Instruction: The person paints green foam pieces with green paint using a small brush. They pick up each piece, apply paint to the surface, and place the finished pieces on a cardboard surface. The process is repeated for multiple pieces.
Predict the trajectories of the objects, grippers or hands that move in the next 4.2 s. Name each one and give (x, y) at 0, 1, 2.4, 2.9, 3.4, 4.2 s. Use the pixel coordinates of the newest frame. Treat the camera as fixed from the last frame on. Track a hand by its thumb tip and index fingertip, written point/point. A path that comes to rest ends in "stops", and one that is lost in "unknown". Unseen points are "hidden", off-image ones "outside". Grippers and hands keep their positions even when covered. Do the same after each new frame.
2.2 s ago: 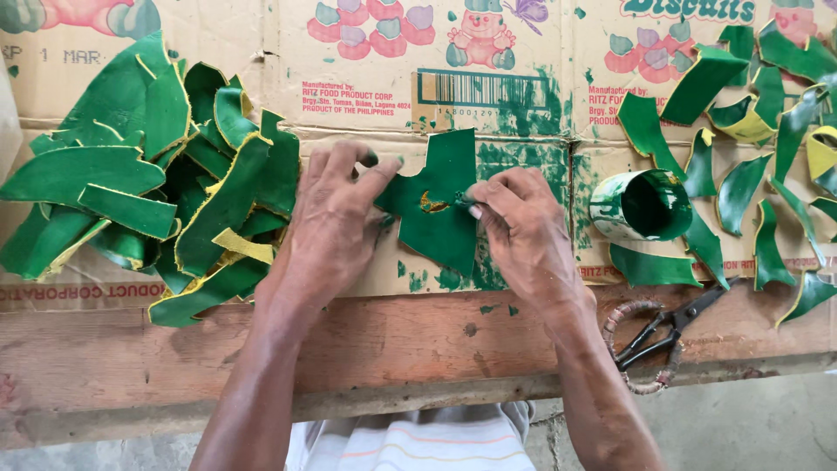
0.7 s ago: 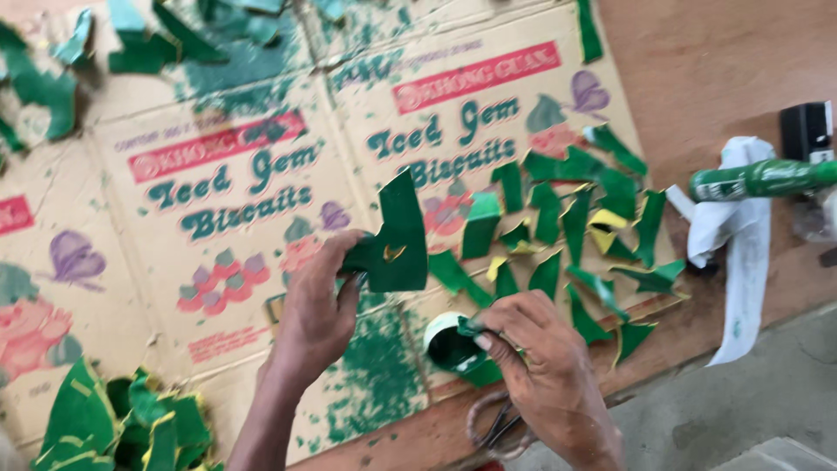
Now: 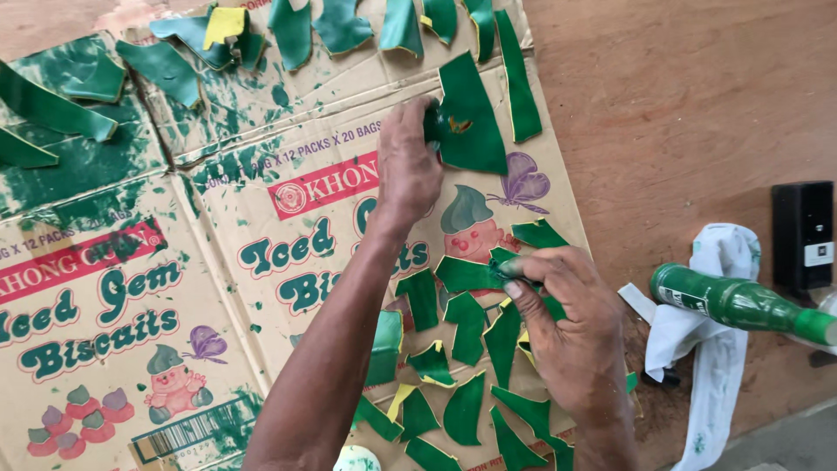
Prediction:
wide green foam piece with yellow tear: (466, 120) (425, 174) hidden hidden hidden hidden
small paint-soaked sponge applicator: (504, 264) outside outside outside outside outside
left hand: (425, 145)/(431, 102) (352, 436)/(351, 425) outside outside outside outside
right hand: (507, 288)/(513, 269) outside outside outside outside outside

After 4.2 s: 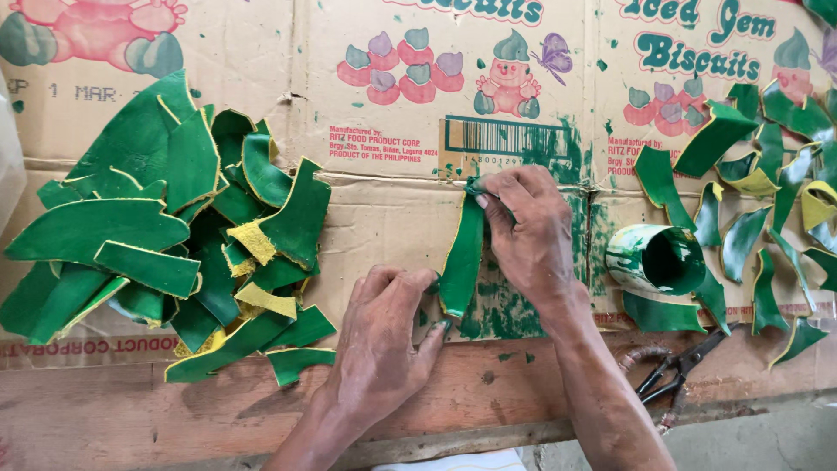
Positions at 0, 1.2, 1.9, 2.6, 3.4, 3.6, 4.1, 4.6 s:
small paint-soaked sponge applicator: (475, 188) (466, 335) (463, 227) (486, 383) (532, 242) (540, 262) (578, 246) outside
long narrow green foam strip: (462, 255) (464, 273) (465, 279) (472, 282) (482, 276) (479, 257) (516, 234) (762, 102)
left hand: (437, 332)/(432, 277) (444, 341)/(439, 275) (445, 346)/(440, 281) (440, 351)/(442, 279) (492, 324)/(456, 238) (478, 310)/(454, 228) (512, 287)/(483, 198) (755, 156)/(730, 42)
right hand: (485, 199)/(485, 184) (487, 330)/(481, 317) (471, 241)/(466, 228) (498, 386)/(491, 373) (533, 251)/(541, 235) (539, 274)/(547, 258) (582, 265)/(595, 245) outside

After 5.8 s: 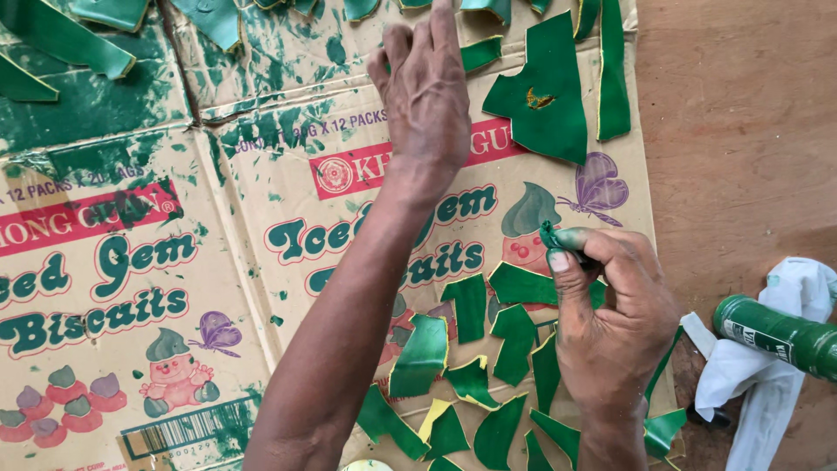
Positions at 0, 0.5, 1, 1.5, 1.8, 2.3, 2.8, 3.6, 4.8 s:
small paint-soaked sponge applicator: (552, 238) (547, 261) outside outside outside outside outside outside outside
left hand: (440, 70)/outside (445, 104)/(465, 53) outside/(351, 456) outside outside outside outside outside outside
right hand: (554, 249)/(568, 236) (552, 277)/(567, 261) outside outside outside outside outside outside outside

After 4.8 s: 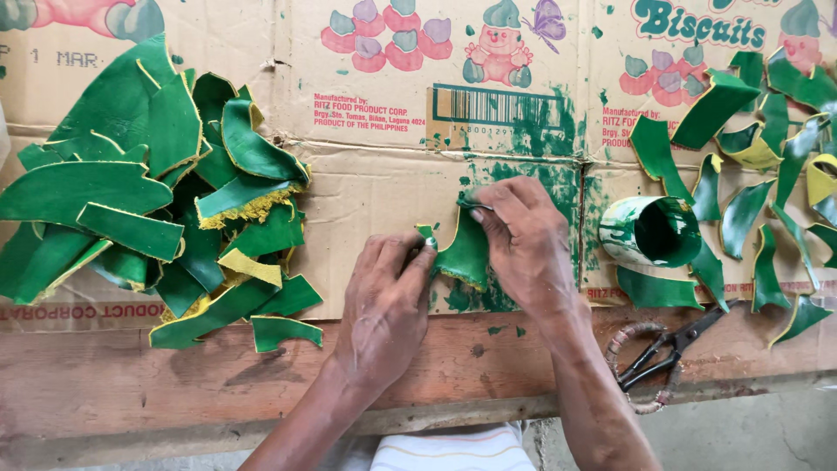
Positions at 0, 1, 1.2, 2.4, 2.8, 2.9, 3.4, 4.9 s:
small paint-soaked sponge applicator: (467, 203) (478, 217) (489, 298) (513, 291) (439, 264) (430, 261) (419, 231) (470, 281)
L-shaped green foam piece with yellow tab: (463, 251) (460, 250) (463, 250) (466, 251) (468, 232) (470, 226) (434, 254) (473, 249)
left hand: (426, 278)/(430, 245) (420, 278)/(424, 246) (422, 278)/(426, 246) (423, 284)/(399, 199) (404, 280)/(386, 199) (402, 279)/(385, 199) (398, 280)/(382, 210) (434, 292)/(409, 208)
right hand: (477, 210)/(474, 193) (487, 236)/(481, 225) (502, 292)/(492, 283) (511, 296)/(505, 285) (470, 275)/(441, 259) (462, 271)/(433, 254) (437, 243)/(424, 228) (509, 294)/(482, 277)

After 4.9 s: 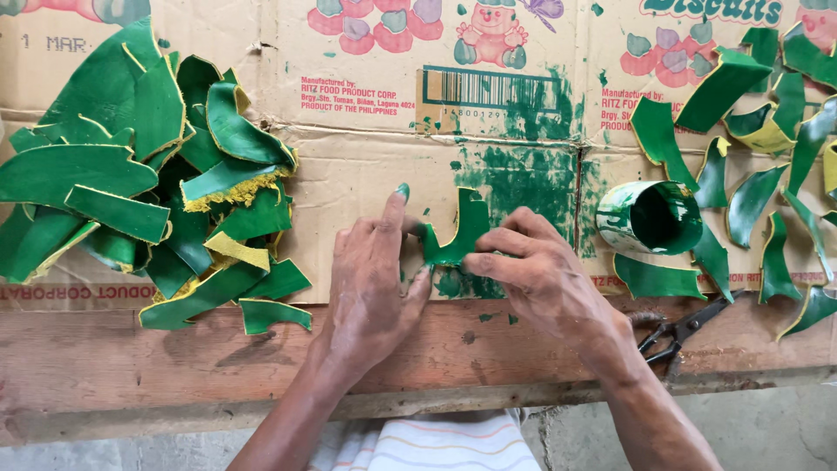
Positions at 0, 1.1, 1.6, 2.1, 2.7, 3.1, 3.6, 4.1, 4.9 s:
small paint-soaked sponge applicator: (460, 266) (512, 247) (496, 314) (460, 195) (510, 374) (492, 328) (519, 274) (829, 80) outside
L-shaped green foam piece with yellow tab: (464, 233) (459, 235) (461, 235) (465, 241) (472, 237) (471, 238) (494, 195) outside outside
left hand: (423, 275)/(397, 188) (418, 276)/(389, 182) (418, 276)/(392, 184) (419, 280)/(395, 190) (433, 291)/(425, 200) (435, 279)/(443, 235) (435, 246)/(456, 201) (631, 56)/outside outside
right hand: (500, 279)/(472, 261) (514, 253)/(499, 242) (514, 304)/(493, 293) (475, 205)/(469, 190) (525, 388)/(520, 372) (508, 344)/(509, 326) (525, 296)/(537, 274) outside outside

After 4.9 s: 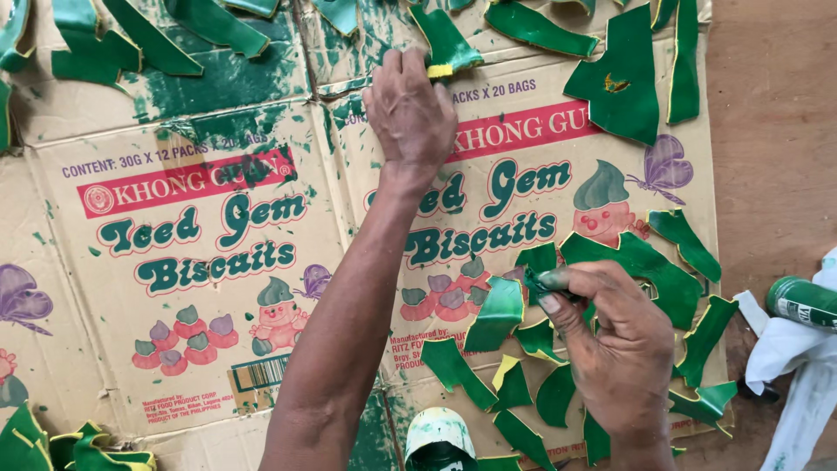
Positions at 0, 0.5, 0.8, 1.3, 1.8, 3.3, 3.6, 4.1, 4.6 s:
small paint-soaked sponge applicator: (536, 285) (496, 392) outside (459, 411) outside (303, 467) (302, 469) (310, 466) (331, 459)
left hand: (437, 87)/(423, 58) (408, 229)/(378, 175) (419, 182)/(384, 123) (410, 179)/(383, 119) (328, 400)/(305, 348) outside outside outside outside
right hand: (544, 300)/(548, 277) (507, 406)/(522, 387) outside/(451, 462) (467, 428)/(476, 405) outside outside/(305, 469) outside/(304, 469) outside/(312, 469) (333, 466)/(337, 460)

